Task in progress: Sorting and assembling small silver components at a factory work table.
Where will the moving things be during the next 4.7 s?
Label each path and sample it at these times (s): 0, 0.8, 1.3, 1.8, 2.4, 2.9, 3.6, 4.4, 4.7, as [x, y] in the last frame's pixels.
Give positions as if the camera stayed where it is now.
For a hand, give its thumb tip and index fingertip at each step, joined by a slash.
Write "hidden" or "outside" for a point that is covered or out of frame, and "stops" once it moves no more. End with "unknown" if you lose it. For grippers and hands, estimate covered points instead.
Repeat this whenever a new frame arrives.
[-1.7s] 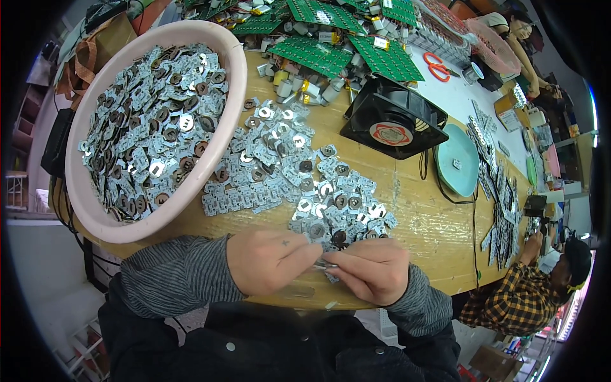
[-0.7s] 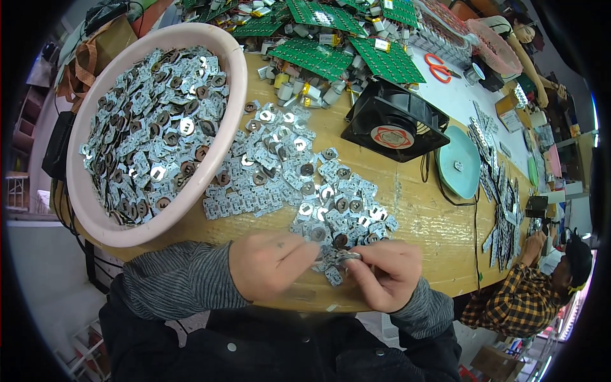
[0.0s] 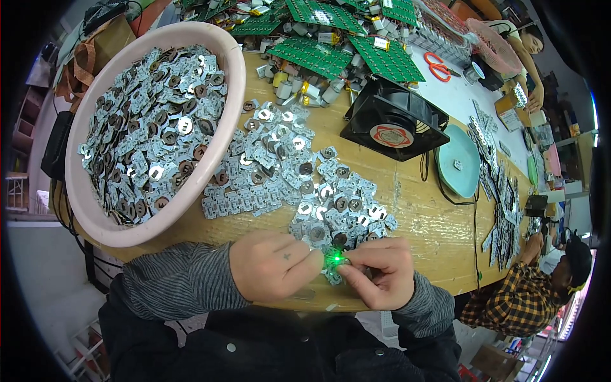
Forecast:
silver coin cell battery: [345, 260] [333, 260] [324, 268] [346, 261] [353, 232] [347, 245] [336, 248] stops
bunch of small silver circuit boards: [241, 200] [241, 200] [241, 200] [243, 188] [289, 212] [309, 239] [315, 240] [317, 250] [319, 252]
left hand: [298, 272]/[313, 253] [294, 261]/[314, 248] [296, 271]/[311, 260] [275, 215]/[267, 189] [285, 212]/[289, 199] [294, 252]/[309, 218] [291, 250]/[310, 235] [299, 266]/[299, 248] [299, 268]/[299, 252]
right hand: [342, 267]/[343, 265] [334, 262]/[334, 252] [324, 271]/[323, 258] [342, 263]/[347, 256] [352, 237]/[354, 233] [341, 249]/[352, 237] [337, 258]/[344, 245] [340, 251]/[341, 244] [340, 252]/[341, 248]

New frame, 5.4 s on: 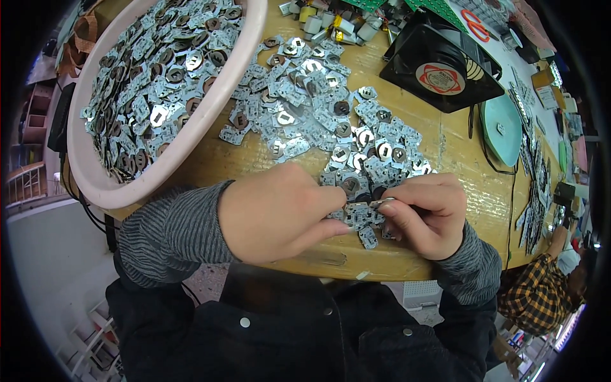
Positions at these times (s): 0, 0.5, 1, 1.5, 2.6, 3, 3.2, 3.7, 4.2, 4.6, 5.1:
silver coin cell battery: [385, 201] [384, 202] [384, 197] [383, 197] [381, 199] [380, 199] [377, 202] [377, 215] [392, 205] [385, 206] [379, 203]
left hand: [339, 232]/[322, 215] [340, 236]/[320, 216] [364, 226]/[318, 218] [364, 222]/[315, 218] [360, 219]/[313, 221] [355, 227]/[323, 217] [342, 226]/[334, 212] [343, 224]/[328, 218] [339, 220]/[334, 211] [322, 218]/[334, 201] [324, 224]/[333, 207]
right hand: [384, 207]/[380, 205] [381, 209]/[377, 207] [380, 202]/[380, 204] [378, 202]/[379, 205] [377, 205]/[377, 208] [381, 203]/[383, 208] [378, 206]/[379, 206] [377, 219]/[381, 212] [387, 209]/[387, 209] [381, 211]/[382, 216] [378, 208]/[378, 210]

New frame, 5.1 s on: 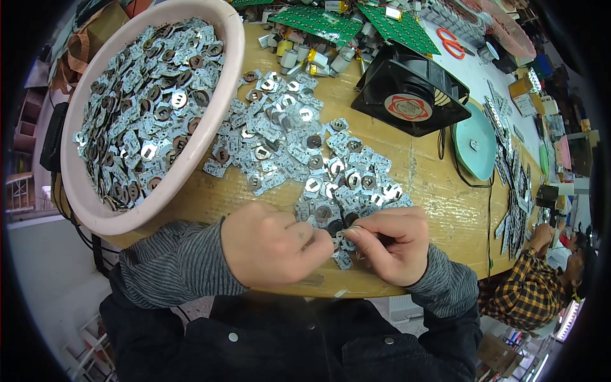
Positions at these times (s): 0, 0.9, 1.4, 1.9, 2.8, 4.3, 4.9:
silver coin cell battery: [351, 228] [341, 239] [342, 238] [345, 234] [351, 228] [334, 234] [362, 214]
bunch of small silver circuit boards: [335, 237] [327, 239] [328, 239] [329, 235] [332, 227] [324, 237] [325, 219]
left hand: [301, 249]/[309, 233] [312, 248]/[308, 240] [317, 252]/[303, 244] [306, 244]/[319, 227] [292, 235]/[314, 211] [299, 246]/[314, 227] [295, 227]/[316, 209]
right hand: [350, 233]/[351, 234] [349, 242]/[341, 235] [349, 242]/[339, 237] [349, 238]/[345, 231] [352, 233]/[349, 226] [346, 249]/[343, 233] [361, 225]/[354, 220]

